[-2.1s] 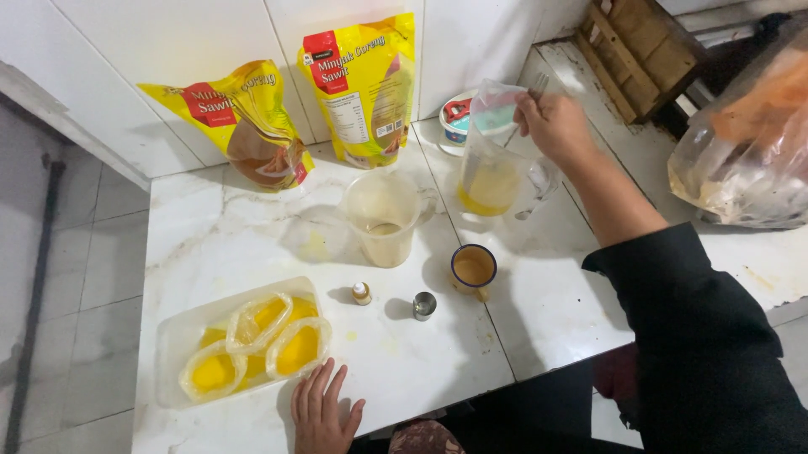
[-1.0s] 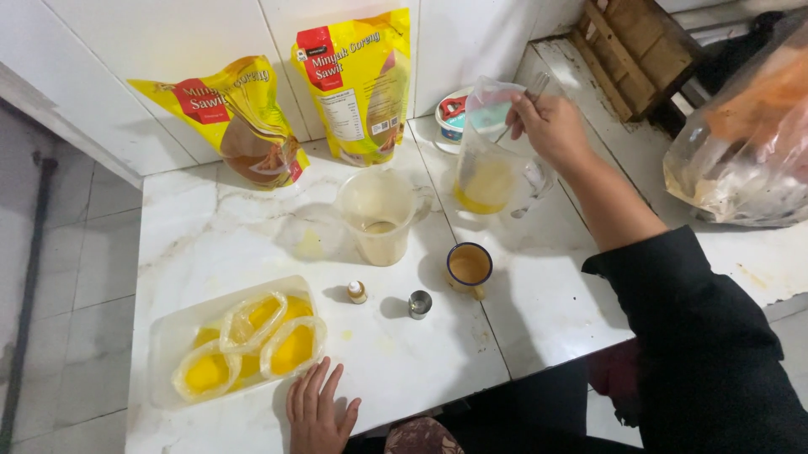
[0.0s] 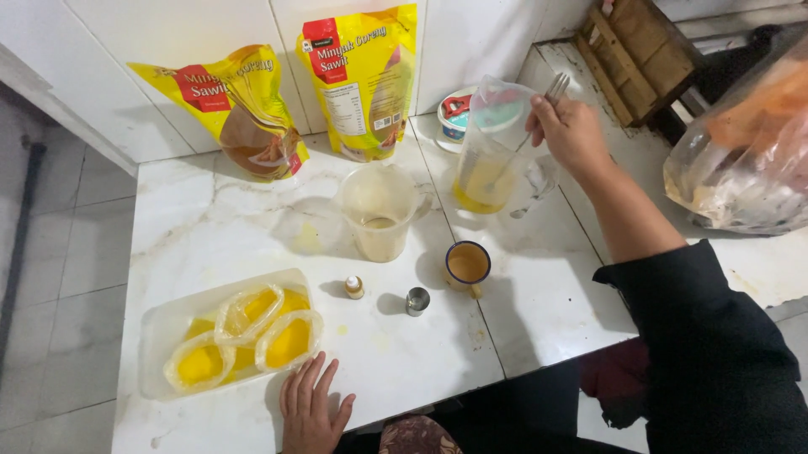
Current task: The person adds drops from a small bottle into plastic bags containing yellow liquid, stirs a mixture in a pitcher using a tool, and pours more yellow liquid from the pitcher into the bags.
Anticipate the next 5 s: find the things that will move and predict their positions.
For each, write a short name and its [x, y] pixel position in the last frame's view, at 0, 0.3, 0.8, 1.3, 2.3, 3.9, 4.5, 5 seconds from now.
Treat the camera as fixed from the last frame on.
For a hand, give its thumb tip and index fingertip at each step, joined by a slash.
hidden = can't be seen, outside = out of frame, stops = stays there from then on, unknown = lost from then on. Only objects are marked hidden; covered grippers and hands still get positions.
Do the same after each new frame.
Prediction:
long metal bar spoon: [521, 144] [517, 135] [510, 139] [513, 141] [539, 151] hidden [411, 192] [416, 192]
left hand: [351, 394]/[334, 364] [351, 395]/[333, 364] [352, 395]/[334, 365] [350, 394]/[334, 364] [349, 401]/[332, 371] [343, 405]/[325, 375] [291, 423]/[288, 403] [164, 372]/[156, 362]
right hand: [537, 96]/[528, 132] [539, 91]/[528, 127] [530, 98]/[520, 130] [528, 107]/[518, 136] [563, 104]/[552, 138] unknown

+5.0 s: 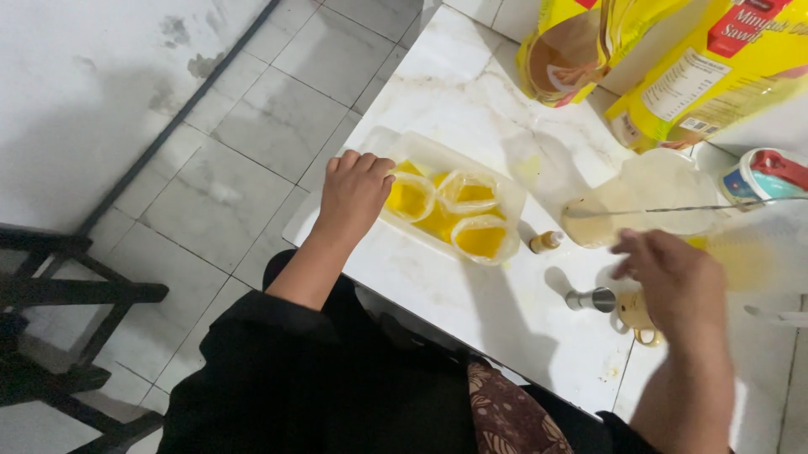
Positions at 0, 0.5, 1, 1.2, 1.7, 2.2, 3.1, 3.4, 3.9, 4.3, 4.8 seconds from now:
small plastic bag of yellow liquid: [407, 197] [413, 194] [411, 192] [412, 188] [410, 180] [409, 180] [424, 179] [423, 186] stops
left hand: [389, 178]/[388, 166] [391, 181]/[400, 166] [392, 177]/[388, 178] [387, 175]/[385, 179] [388, 182]/[381, 177] [387, 178]/[378, 178] [420, 185]/[418, 168] [454, 204]/[455, 205] [448, 208]/[451, 210] [441, 209]/[465, 187] [442, 217]/[462, 201]
right hand: [630, 231]/[615, 252] [426, 182]/[421, 171] [423, 172]/[422, 163] [425, 164]/[423, 156] [429, 155]/[426, 160] [426, 163]/[427, 160] [504, 162]/[506, 158] [487, 187]/[494, 178] [504, 173]/[506, 172] [508, 178]/[512, 172] [495, 230]/[503, 217]

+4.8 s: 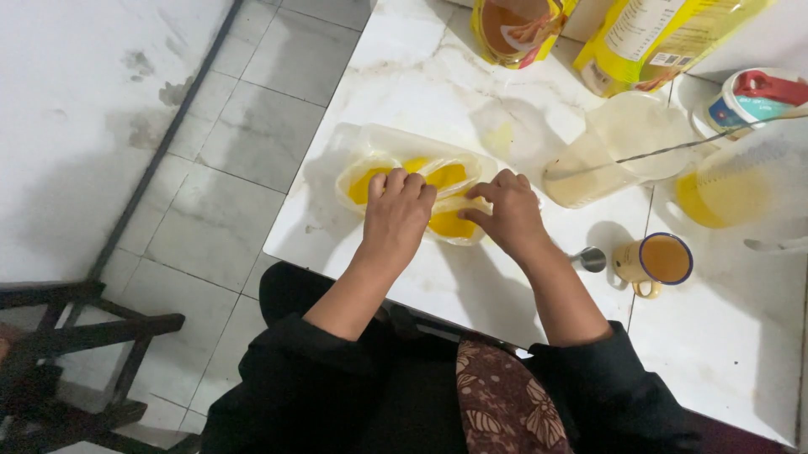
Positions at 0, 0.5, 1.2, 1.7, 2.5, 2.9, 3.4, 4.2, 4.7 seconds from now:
left hand: [411, 206]/[428, 186] [406, 204]/[416, 191] [413, 209]/[423, 196] [415, 206]/[424, 186] [416, 169]/[415, 158] [408, 162]/[405, 154] [438, 180]/[429, 168] [450, 197]/[446, 180] [412, 185]/[407, 163]
right hand: [467, 209]/[474, 194] [480, 189]/[484, 188] [460, 150]/[463, 148] [473, 145]/[478, 142] [495, 183]/[492, 171] [473, 185]/[470, 182] [494, 203]/[501, 192] [497, 209]/[503, 198] [532, 238]/[536, 230]

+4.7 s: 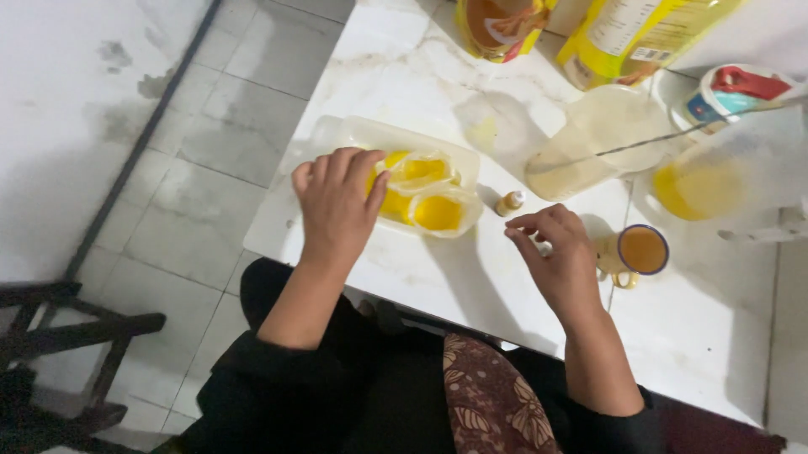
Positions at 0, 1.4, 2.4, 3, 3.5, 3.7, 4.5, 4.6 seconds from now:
large clear measuring pitcher: [735, 170] [794, 183] [763, 341] [754, 354] [763, 355] [763, 353] [770, 347] [771, 347]
left hand: [391, 178]/[385, 156] [565, 330]/[601, 311] [587, 304]/[633, 265] [587, 294]/[627, 266] stops
right hand: [510, 231]/[515, 224] outside outside outside outside outside outside outside

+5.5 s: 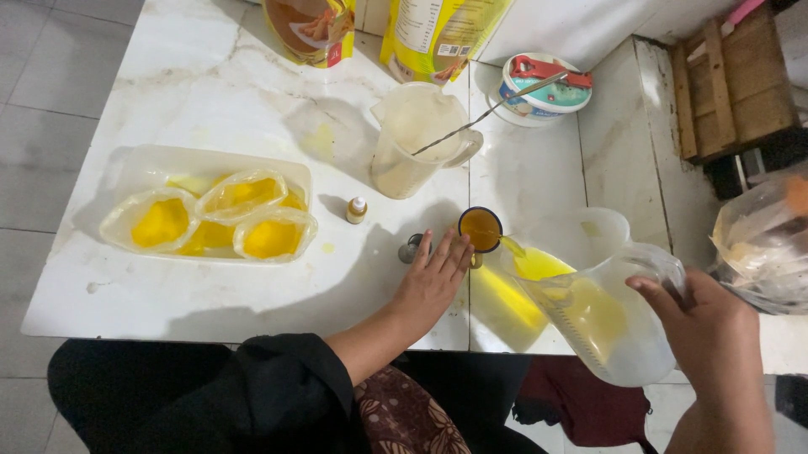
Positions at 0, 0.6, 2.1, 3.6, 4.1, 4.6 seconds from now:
large clear measuring pitcher: [592, 294] [597, 294] [610, 297] [587, 302] [583, 297] [582, 296]
right hand: [635, 283]/[682, 317] [639, 282]/[693, 318] [658, 281]/[692, 302] [641, 296]/[666, 330] [628, 285]/[663, 317] [621, 281]/[656, 305]

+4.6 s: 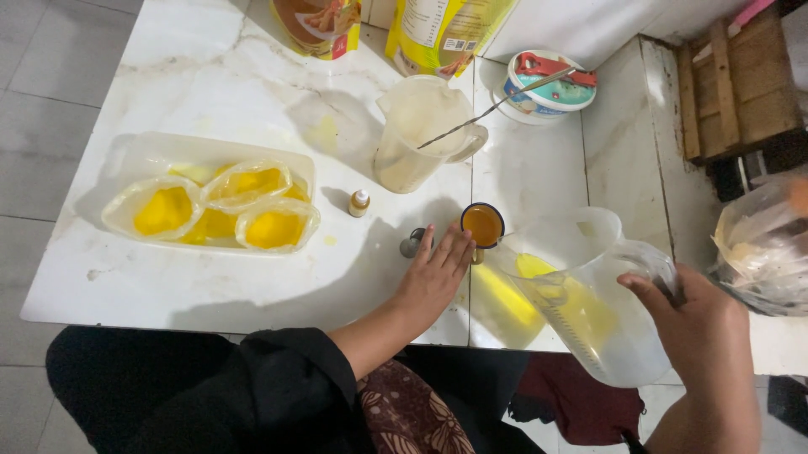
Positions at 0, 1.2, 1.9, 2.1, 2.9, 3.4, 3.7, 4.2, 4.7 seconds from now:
large clear measuring pitcher: [586, 294] [589, 292] [588, 293] [590, 293] [593, 289] [603, 272] [605, 268] [603, 267] [601, 238]
left hand: [451, 277]/[474, 242] [451, 278]/[475, 242] [452, 278]/[474, 243] [450, 278]/[474, 243] [448, 280]/[474, 243] [451, 293]/[475, 248] [434, 309]/[463, 282] [392, 325]/[404, 292] [391, 323]/[400, 288]
right hand: [626, 279]/[659, 304] [630, 279]/[666, 307] [624, 280]/[683, 313] [625, 280]/[680, 314] [649, 282]/[684, 313] [669, 306]/[659, 331] [658, 316]/[648, 336] [620, 331]/[607, 340] [603, 299]/[596, 304]

